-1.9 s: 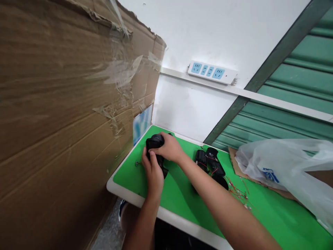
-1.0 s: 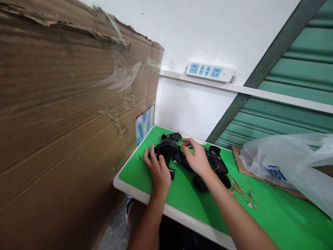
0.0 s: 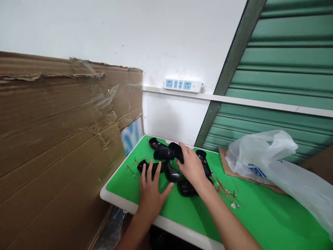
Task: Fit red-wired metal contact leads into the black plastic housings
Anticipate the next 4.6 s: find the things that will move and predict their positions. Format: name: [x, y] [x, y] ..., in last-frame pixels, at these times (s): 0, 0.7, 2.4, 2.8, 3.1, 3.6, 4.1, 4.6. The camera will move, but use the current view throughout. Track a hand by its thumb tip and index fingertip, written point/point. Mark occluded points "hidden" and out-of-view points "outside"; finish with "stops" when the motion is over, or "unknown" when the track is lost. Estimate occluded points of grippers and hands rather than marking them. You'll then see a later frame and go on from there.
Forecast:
black plastic housing: [171, 153] [196, 154] [187, 166] [195, 162] [204, 158] [191, 150] [194, 160] [194, 165]
red-wired metal contact lead: [131, 171] [131, 171] hidden [153, 147] [222, 149] [209, 156] [206, 158] [206, 159]
left hand: [168, 181]/[161, 163] [185, 168]/[179, 151] unknown
right hand: [181, 160]/[179, 143] [198, 160]/[199, 148] [123, 172]/[122, 172] [151, 131]/[146, 136] [224, 143]/[220, 140] [216, 157]/[213, 153] [211, 160]/[209, 157] [211, 160]/[210, 159]

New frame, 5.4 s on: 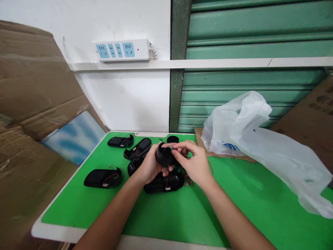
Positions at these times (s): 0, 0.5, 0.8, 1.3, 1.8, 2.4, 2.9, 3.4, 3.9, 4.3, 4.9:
black plastic housing: [165, 156] [167, 158] [167, 159] [167, 159] [168, 159] [168, 160] [170, 157] [174, 149] [174, 146] [175, 149] [172, 149]
left hand: [163, 142]/[178, 146] [168, 143]/[175, 157] [168, 143]/[176, 157] [168, 143]/[174, 157] [168, 144]/[178, 156] [168, 143]/[178, 155] [164, 144]/[175, 139] [171, 149]/[173, 136] [173, 148]/[174, 140] [174, 151]/[177, 142] [169, 151]/[168, 138]
right hand: [175, 151]/[172, 149] [175, 153]/[170, 151] [173, 153]/[168, 151] [174, 154]/[169, 153] [175, 155]/[169, 154] [175, 156]/[169, 153] [183, 156]/[170, 146] [188, 140]/[187, 138] [189, 146]/[183, 144] [181, 143]/[180, 141] [177, 147]/[177, 141]

